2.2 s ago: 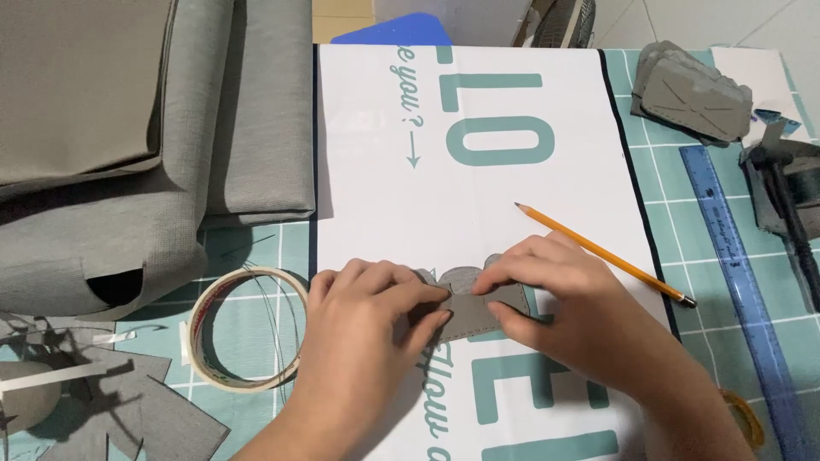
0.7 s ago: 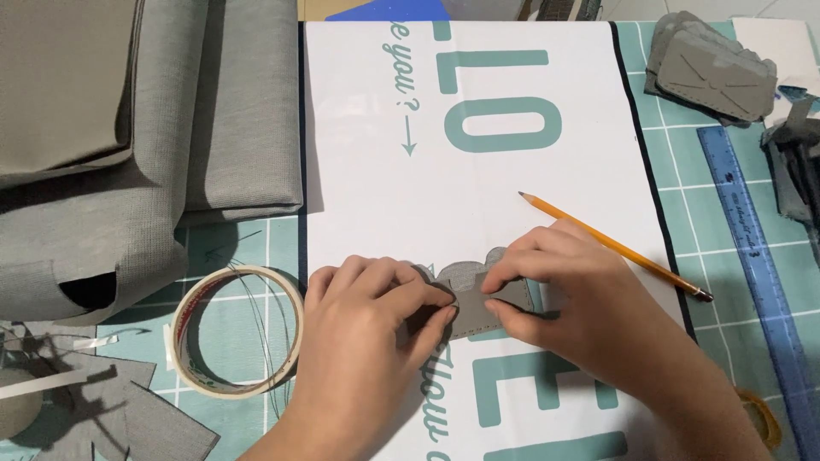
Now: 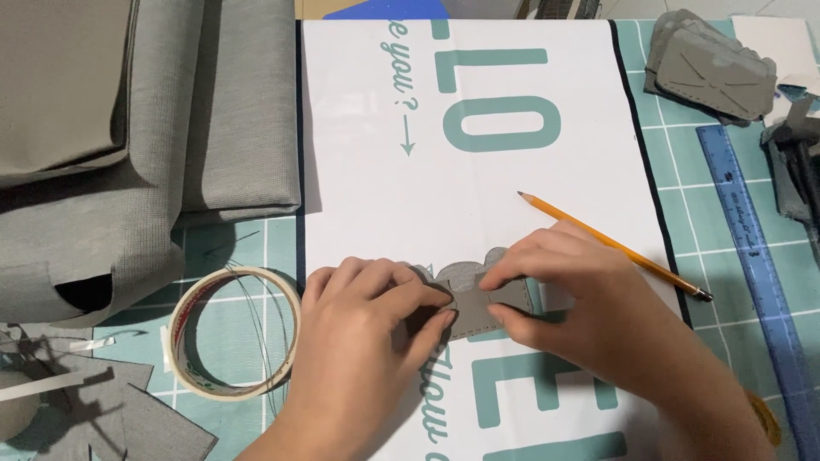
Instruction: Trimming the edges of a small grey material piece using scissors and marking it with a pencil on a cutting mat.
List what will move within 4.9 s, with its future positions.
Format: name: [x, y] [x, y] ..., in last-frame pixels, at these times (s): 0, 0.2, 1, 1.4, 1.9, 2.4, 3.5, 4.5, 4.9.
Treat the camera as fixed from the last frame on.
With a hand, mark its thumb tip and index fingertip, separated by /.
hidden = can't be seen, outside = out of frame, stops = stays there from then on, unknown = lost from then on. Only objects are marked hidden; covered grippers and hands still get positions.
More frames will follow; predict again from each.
left hand: [449, 314]/[446, 304] [429, 303]/[435, 292] [453, 313]/[448, 303] [451, 315]/[449, 303] [447, 310]/[447, 303] [452, 314]/[449, 301] [433, 349]/[447, 306] [320, 329]/[370, 343] [24, 459]/[123, 429]
right hand: [493, 314]/[485, 296] [513, 301]/[509, 290] [484, 312]/[484, 297] [485, 314]/[485, 300] [487, 311]/[486, 296] [490, 313]/[482, 296] [534, 313]/[486, 313] [573, 234]/[568, 218] outside

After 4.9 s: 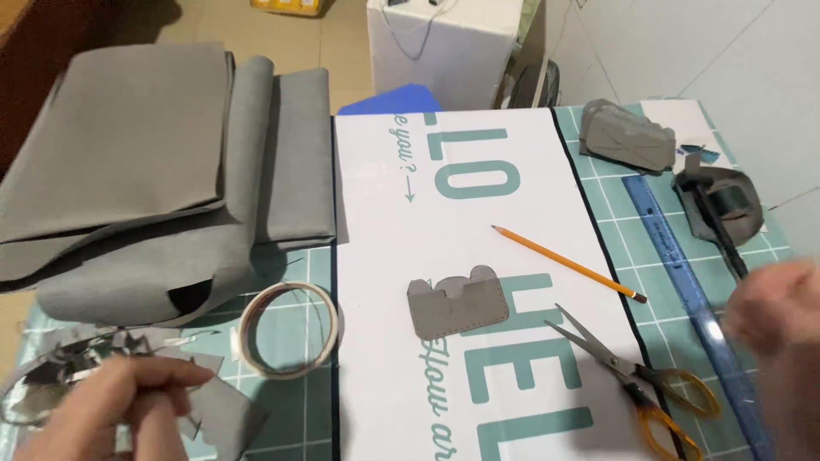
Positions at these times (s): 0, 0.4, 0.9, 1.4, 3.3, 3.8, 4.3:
orange-handled scissors: [628, 371] [626, 371] [636, 379] [643, 390] hidden [551, 435] [548, 450]
left hand: [156, 397]/[214, 386] [230, 440]/[234, 423] [465, 327]/[467, 315] [499, 315]/[498, 317] [513, 379]/[511, 387] [528, 393]/[518, 396] [526, 396]/[517, 403]
right hand: [739, 307]/[755, 325] [660, 423]/[672, 394] [647, 432]/[685, 410] [664, 451]/[690, 427] unknown

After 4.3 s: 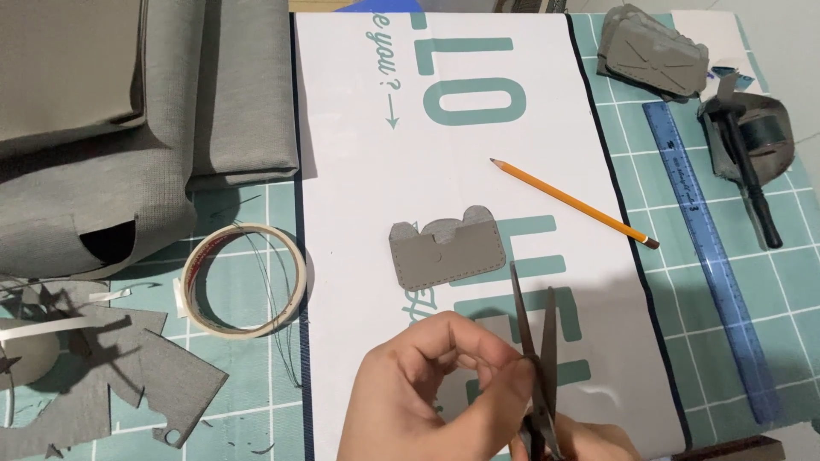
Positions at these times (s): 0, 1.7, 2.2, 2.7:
tiny grey material piece: [530, 360] [531, 389] [533, 385] [516, 379]
left hand: [534, 367]/[522, 375] [528, 402]/[515, 411] [527, 395]/[507, 413] [514, 386]/[499, 404]
right hand: [516, 456]/[522, 459] outside/[537, 454] outside/[542, 451] [530, 459]/[543, 442]

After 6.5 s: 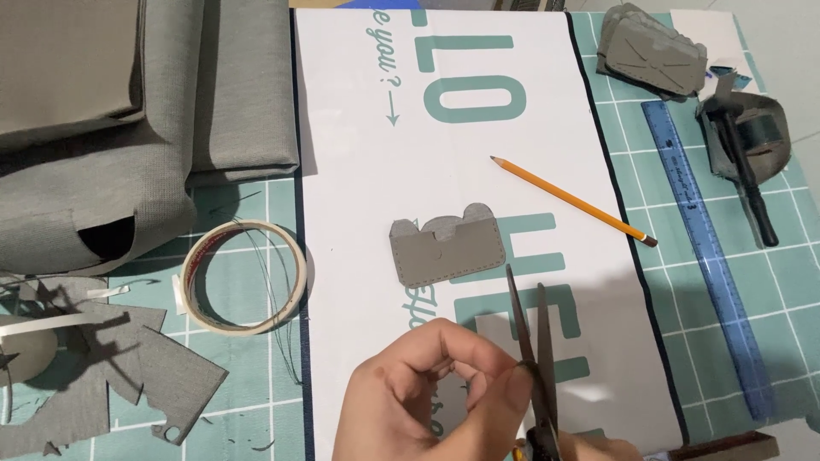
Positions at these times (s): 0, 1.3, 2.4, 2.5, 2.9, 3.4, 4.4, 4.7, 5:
orange-handled scissors: hidden [583, 381] [622, 308] stops
tiny grey material piece: [527, 365] [523, 369] [511, 417] [511, 420] [548, 350] [545, 332] [477, 239] [488, 226] [485, 233]
left hand: [526, 371]/[511, 390] [520, 390]/[513, 390] [509, 423]/[491, 426] [517, 422]/[501, 427] [478, 379]/[472, 365] [344, 356]/[331, 289] [441, 319]/[451, 269] [427, 302]/[440, 277] [436, 261]/[428, 258]

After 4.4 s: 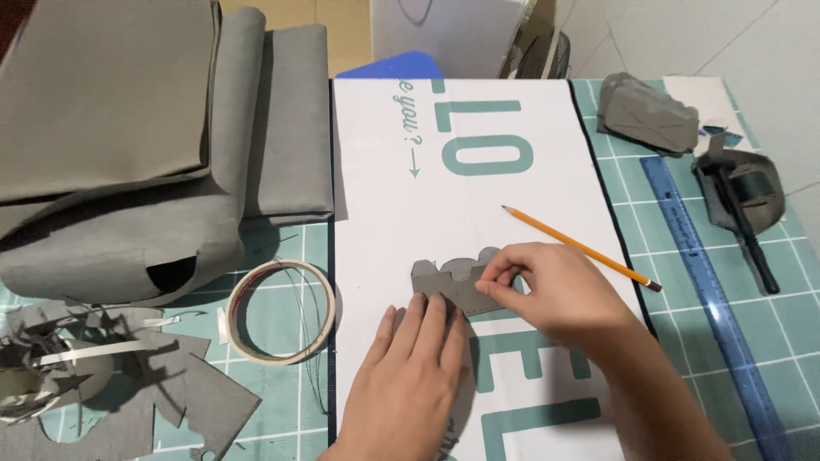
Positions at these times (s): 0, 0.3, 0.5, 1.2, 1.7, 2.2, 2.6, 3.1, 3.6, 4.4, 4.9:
left hand: [444, 361]/[454, 313] [431, 344]/[444, 321] [441, 305]/[433, 302] [441, 295]/[435, 296] [443, 291]/[436, 291] [445, 293]/[437, 291] [432, 277]/[423, 266] [437, 294]/[438, 291] [439, 297]/[442, 294] [421, 298]/[425, 287] [416, 305]/[422, 304]
right hand: [481, 284]/[483, 293] [497, 277]/[492, 290] [490, 301]/[489, 286] [487, 307]/[488, 306] [490, 304]/[490, 302] [489, 304]/[489, 302] [518, 270]/[516, 266] [478, 302]/[480, 287] [476, 300]/[474, 290] [465, 315]/[465, 306] [452, 331]/[461, 329]

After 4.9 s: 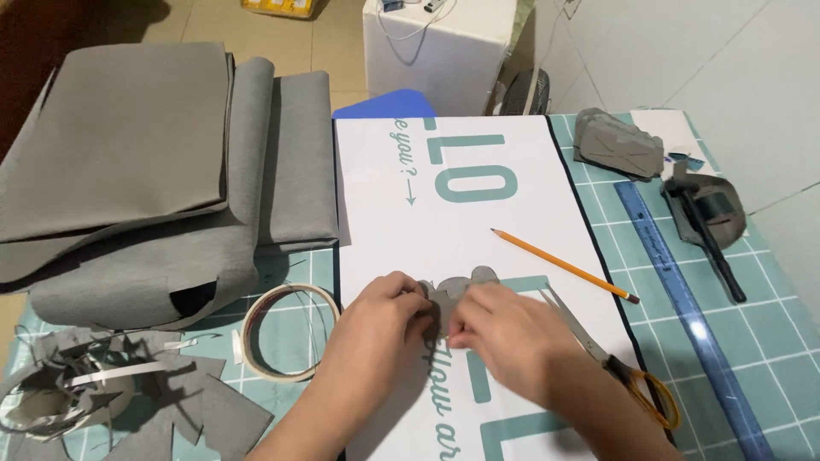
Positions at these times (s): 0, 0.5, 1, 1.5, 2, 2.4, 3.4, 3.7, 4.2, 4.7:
orange pencil: [565, 265] [565, 265] [565, 265] [565, 265] [565, 265] [565, 265] [542, 248] [546, 250] [623, 266] [580, 412]
triangular grey scrap: [233, 417] [233, 417] [233, 417] [238, 407] [162, 418] [148, 428] [470, 402] [473, 396] [464, 390] [497, 412]
left hand: [421, 319]/[427, 318] outside/[439, 420] outside/[169, 452] [262, 430]/[215, 415] [202, 429]/[178, 427] outside/[79, 444] [426, 443]/[453, 401] [430, 426]/[452, 408] [459, 439]/[456, 412] [491, 391]/[491, 412]
right hand: [455, 343]/[463, 341] [497, 425]/[492, 419] [501, 409]/[499, 389] [594, 407]/[603, 408] [619, 362]/[621, 369] [630, 303]/[629, 303] [542, 250]/[548, 255] [550, 254]/[554, 254] [636, 287]/[646, 266] [563, 399]/[580, 391]

